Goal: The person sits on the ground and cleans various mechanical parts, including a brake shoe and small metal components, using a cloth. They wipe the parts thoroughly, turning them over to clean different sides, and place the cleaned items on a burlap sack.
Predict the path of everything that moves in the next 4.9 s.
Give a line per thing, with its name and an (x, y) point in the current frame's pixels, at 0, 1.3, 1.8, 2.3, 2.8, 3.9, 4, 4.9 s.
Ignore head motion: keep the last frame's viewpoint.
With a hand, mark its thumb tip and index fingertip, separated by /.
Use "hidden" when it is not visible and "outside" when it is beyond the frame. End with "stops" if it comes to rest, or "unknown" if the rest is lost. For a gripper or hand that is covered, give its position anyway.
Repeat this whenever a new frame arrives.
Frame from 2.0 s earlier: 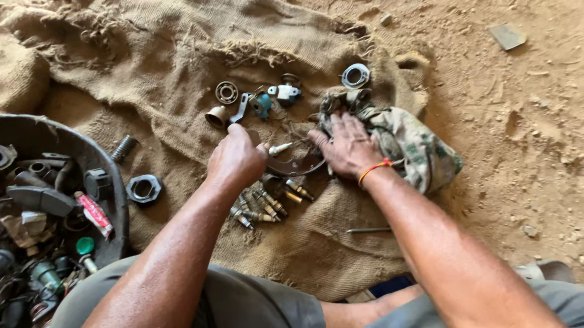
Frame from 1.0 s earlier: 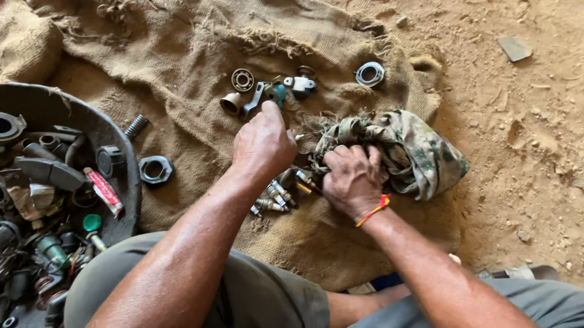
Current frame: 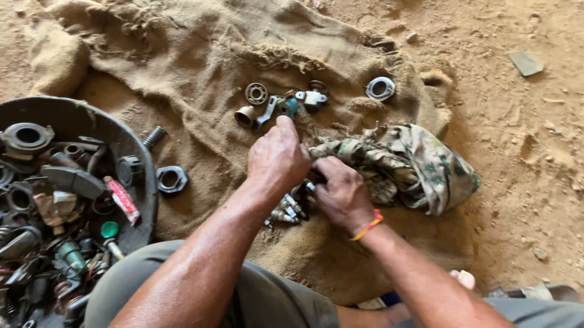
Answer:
camouflage cloth rag: (409, 167) (403, 167) (410, 165) (438, 152) (464, 144) (419, 169) (421, 168) (417, 167)
curved brake shoe with lever: (312, 173) (310, 173) (314, 163) (325, 157) (329, 139) (328, 175) (326, 173) (320, 158)
left hand: (300, 141)/(286, 133) (305, 129)/(287, 131) (303, 151)/(290, 126) (306, 144)/(301, 112) (317, 145)/(327, 130) (340, 205)/(310, 141) (338, 204)/(310, 141) (330, 208)/(306, 141)
right hand: (321, 183)/(319, 173) (313, 179)/(307, 169) (453, 161)/(441, 152) (500, 126)/(496, 119) (549, 112)/(552, 103) (336, 132)/(337, 131) (332, 134)/(333, 133) (344, 196)/(331, 193)

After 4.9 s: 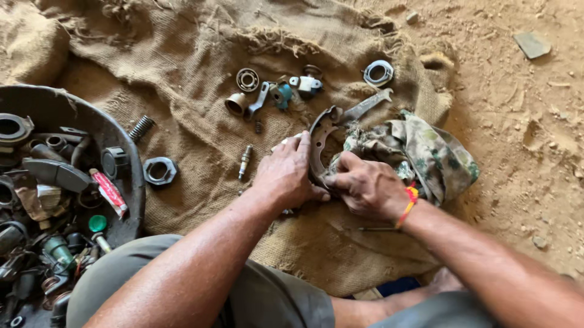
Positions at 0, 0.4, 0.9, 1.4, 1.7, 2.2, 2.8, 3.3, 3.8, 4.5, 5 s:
camouflage cloth rag: (418, 157) (420, 156) (425, 157) (423, 156) (418, 158) (396, 154) (422, 153) (421, 155) (420, 158) (417, 156) (416, 161)
curved brake shoe with lever: (318, 148) (320, 148) (319, 136) (323, 155) (326, 153) (320, 153) (325, 151) (322, 127) (322, 142) (321, 139) (317, 148)
left hand: (328, 199)/(303, 129) (327, 199)/(303, 129) (331, 199)/(302, 128) (335, 203)/(306, 125) (336, 201)/(307, 127) (330, 198)/(303, 125) (334, 198)/(309, 127) (328, 195)/(304, 128) (327, 201)/(304, 128) (326, 195)/(306, 141) (295, 158)/(299, 147)
right hand: (342, 187)/(329, 184) (347, 190)/(335, 185) (327, 157)/(317, 153) (362, 118)/(357, 109) (378, 111)/(373, 115) (379, 108)/(380, 107) (376, 123)/(367, 113) (319, 152)/(316, 145) (339, 190)/(328, 178) (319, 141)/(310, 130) (337, 184)/(313, 176)

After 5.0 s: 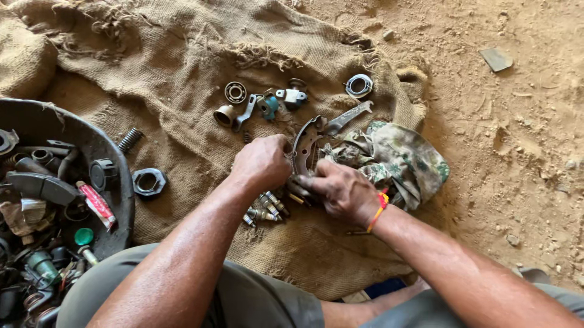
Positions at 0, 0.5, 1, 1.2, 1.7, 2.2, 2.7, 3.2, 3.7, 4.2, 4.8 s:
camouflage cloth rag: (392, 162) (402, 154) (397, 159) (393, 158) (394, 165) (385, 165) (368, 194) stops
curved brake shoe with lever: (302, 153) (303, 161) (305, 153) (305, 152) (289, 161) (300, 185) (301, 169) (304, 167) (320, 166) (313, 168) (349, 144)
left hand: (281, 162)/(285, 153) (277, 163)/(295, 143) (279, 164)/(289, 147) (296, 154)/(290, 146) (288, 127)/(293, 130) (310, 138)/(319, 147) (293, 127)/(306, 137) (297, 126)/(318, 131) (301, 137)/(316, 139) (315, 154)/(316, 155) (299, 158)/(300, 160)
right hand: (322, 187)/(299, 180) (415, 172)/(417, 171) (313, 204)/(322, 178) (313, 200)/(321, 180) (327, 222)/(308, 189) (411, 121)/(407, 113) (335, 179)/(332, 178) (307, 187)/(293, 183) (314, 186)/(321, 174) (325, 171)/(322, 163) (362, 147)/(353, 148)

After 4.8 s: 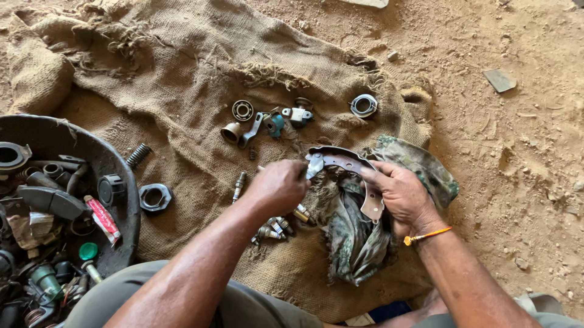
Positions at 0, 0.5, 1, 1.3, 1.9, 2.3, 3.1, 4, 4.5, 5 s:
camouflage cloth rag: (376, 211) (376, 211) (376, 211) (376, 211) (376, 211) (376, 211) (410, 185) (402, 179) stops
curved brake shoe with lever: (354, 166) (361, 164) (366, 160) (367, 154) (356, 183) (320, 133) (311, 135) (312, 156) (303, 159) (314, 159)
long steel nail: (374, 253) (374, 253) (374, 253) (374, 253) (374, 253) (374, 253) (374, 253) (318, 170) (314, 158) (299, 169)
left hand: (304, 179)/(305, 180) (285, 154)/(275, 141) (316, 183)/(297, 179) (300, 170)/(285, 164) (311, 217)/(311, 157) (301, 172)/(287, 170) (290, 175)/(279, 172) (301, 194)/(276, 174) (298, 192)/(275, 176) (307, 194)/(282, 177)
right hand: (367, 168)/(358, 170) (381, 170)/(371, 169) (383, 168)/(374, 164) (386, 176)/(382, 160) (375, 185)/(361, 178) (385, 163)/(380, 167) (435, 160)/(428, 146) (319, 180)/(320, 167) (321, 161)/(318, 159) (311, 166)/(312, 163)

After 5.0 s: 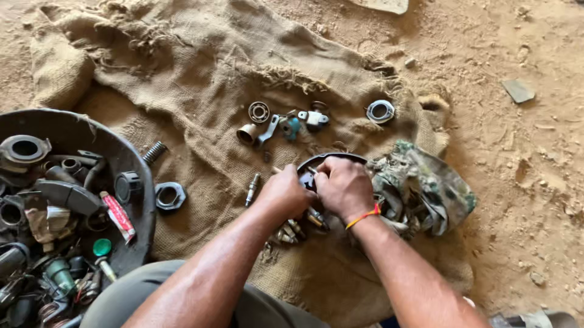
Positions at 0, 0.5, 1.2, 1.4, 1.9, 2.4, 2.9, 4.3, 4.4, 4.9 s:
camouflage cloth rag: (420, 191) (420, 191) (420, 191) (420, 191) (420, 191) (420, 191) (420, 191) (430, 204) (438, 215) (482, 217)
curved brake shoe with lever: (327, 160) (332, 159) (323, 156) (317, 157) (330, 155) (315, 163) (337, 159) (350, 163) (341, 164) (337, 172)
long steel nail: (313, 170) (360, 164) (346, 160) (317, 164) (307, 175) (313, 169) (373, 172) hidden hidden hidden
left hand: (319, 195)/(294, 176) (323, 194)/(295, 179) (321, 199)/(308, 174) (318, 198)/(308, 178) (316, 198)/(302, 172) (317, 196)/(306, 175) (323, 194)/(305, 176) (316, 193)/(302, 171) (314, 195)/(301, 170) (292, 191)/(285, 176)
right hand: (324, 167)/(324, 164) (368, 169)/(368, 172) (352, 163)/(353, 166) (322, 166)/(325, 166) (312, 178)/(314, 179) (317, 171)/(323, 170) (377, 178)/(382, 182) (424, 211)/(423, 211) (450, 217)/(448, 212) (473, 179)/(467, 171)

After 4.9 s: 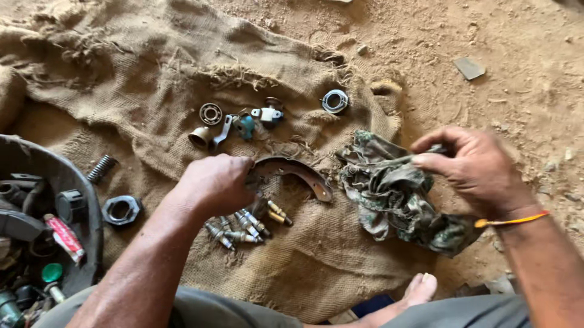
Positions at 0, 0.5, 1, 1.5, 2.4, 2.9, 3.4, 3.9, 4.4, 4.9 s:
camouflage cloth rag: (397, 193) (337, 185) (337, 185) (337, 185) (337, 185) (337, 185) (337, 185) (319, 184) (345, 182) (346, 186)
curved brake shoe with lever: (292, 169) (286, 166) (282, 168) (286, 171) (287, 173) (289, 173) (289, 173) (298, 171) (269, 173) (288, 169)
long steel nail: hidden (326, 162) (311, 186) (317, 176) (319, 182) (315, 208) (311, 236) (318, 237) stops
left hand: (247, 193)/(240, 179) (238, 183)/(234, 184) (240, 183)/(236, 183) (237, 183)/(233, 185) (250, 190)/(241, 185) (246, 187)/(242, 187) (253, 203)/(245, 185) (260, 196)/(251, 190) (263, 194)/(255, 188) (268, 199)/(253, 191)
right hand: (415, 158)/(411, 151) (347, 166)/(350, 164) (326, 184)/(328, 177) (342, 179)/(336, 172) (333, 183)/(334, 180) (337, 185)/(339, 182) (330, 219)/(324, 207) (365, 157)/(359, 147) (289, 184)/(273, 169) (345, 205)/(329, 197)

